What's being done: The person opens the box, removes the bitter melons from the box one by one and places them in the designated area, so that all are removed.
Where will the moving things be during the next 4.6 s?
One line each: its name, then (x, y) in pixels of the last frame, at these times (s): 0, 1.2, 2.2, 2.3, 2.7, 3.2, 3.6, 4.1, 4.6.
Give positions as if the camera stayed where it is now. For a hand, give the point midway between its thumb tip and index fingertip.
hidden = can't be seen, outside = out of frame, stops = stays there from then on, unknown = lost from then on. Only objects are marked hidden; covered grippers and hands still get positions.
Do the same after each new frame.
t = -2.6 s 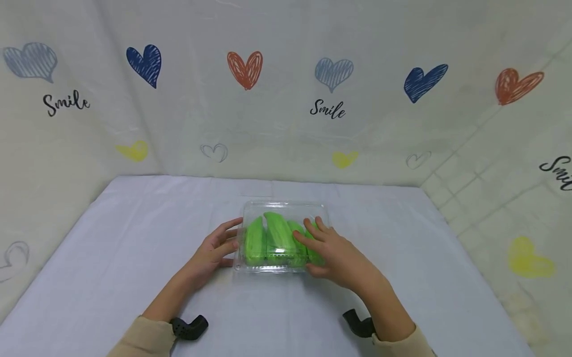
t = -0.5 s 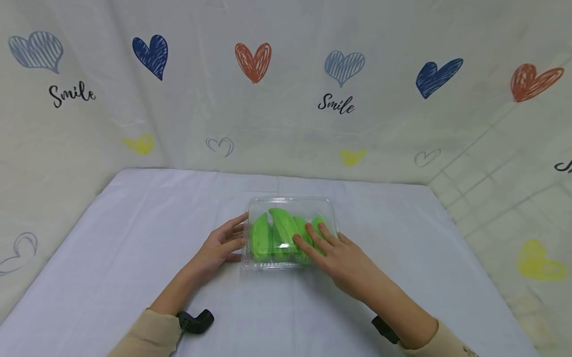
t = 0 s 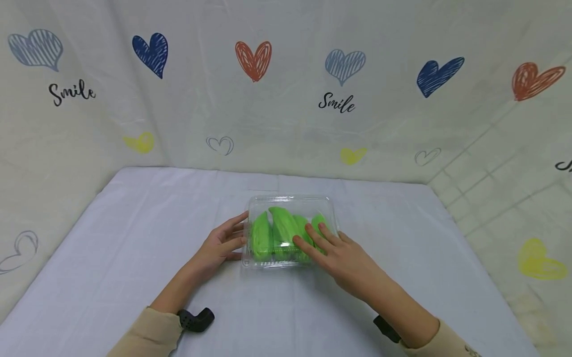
right hand: (323, 250) (308, 244) (310, 240) (311, 240) (323, 230) (323, 221) (325, 212) (330, 204) (350, 190)

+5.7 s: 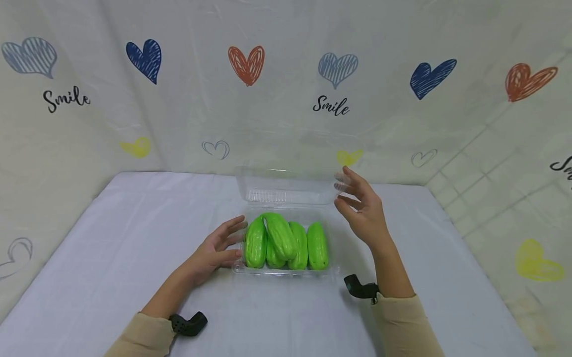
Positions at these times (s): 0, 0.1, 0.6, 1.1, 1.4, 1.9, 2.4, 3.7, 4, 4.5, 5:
right hand: (348, 186) (347, 186) (345, 189) (343, 192) (342, 192) (341, 194) (337, 196) (330, 205) (336, 201) (319, 202) (297, 215)

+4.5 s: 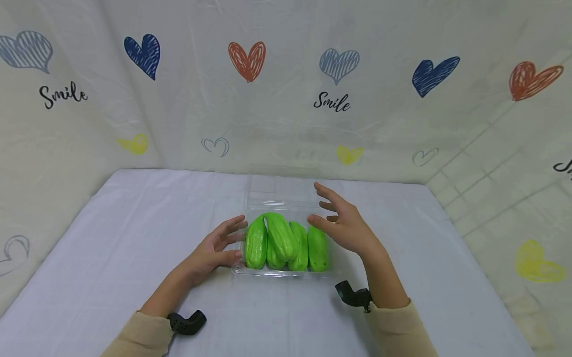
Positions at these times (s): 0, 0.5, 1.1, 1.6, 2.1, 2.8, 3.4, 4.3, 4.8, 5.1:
green bitter melon: (282, 236) (282, 236) (282, 236) (281, 236) (282, 236) (286, 231) (295, 225) (319, 209) (325, 206) (330, 206)
right hand: (320, 202) (297, 214) (287, 223) (284, 226) (283, 227) (289, 222) (299, 218) (326, 202) (332, 199) (338, 197)

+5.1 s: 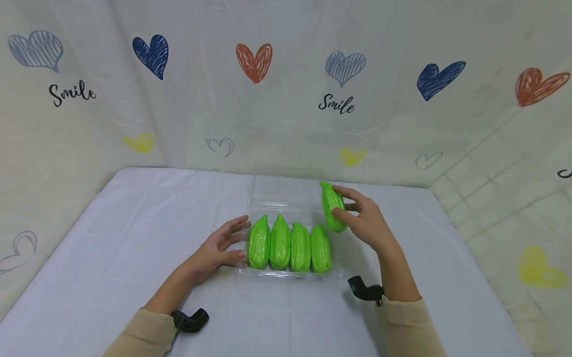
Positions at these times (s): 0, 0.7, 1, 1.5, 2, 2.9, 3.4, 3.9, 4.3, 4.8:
green bitter melon: (333, 207) (342, 204) (344, 203) (345, 201) (344, 200) (342, 203) stops
right hand: (342, 199) (352, 195) (353, 194) (353, 192) (352, 192) (349, 195) (350, 195) (353, 196) (351, 194) (339, 197)

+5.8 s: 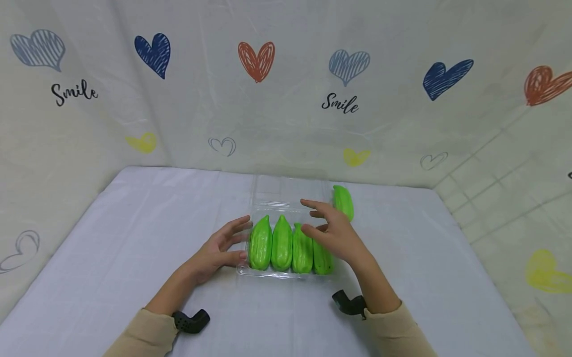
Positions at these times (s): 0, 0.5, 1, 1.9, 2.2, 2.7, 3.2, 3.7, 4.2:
green bitter melon: (302, 248) (302, 248) (302, 248) (303, 246) (302, 246) (301, 246) (301, 246) (301, 243) (299, 234)
right hand: (309, 215) (298, 226) (290, 236) (300, 224) (299, 227) (299, 232) (300, 243) (300, 234) (302, 225)

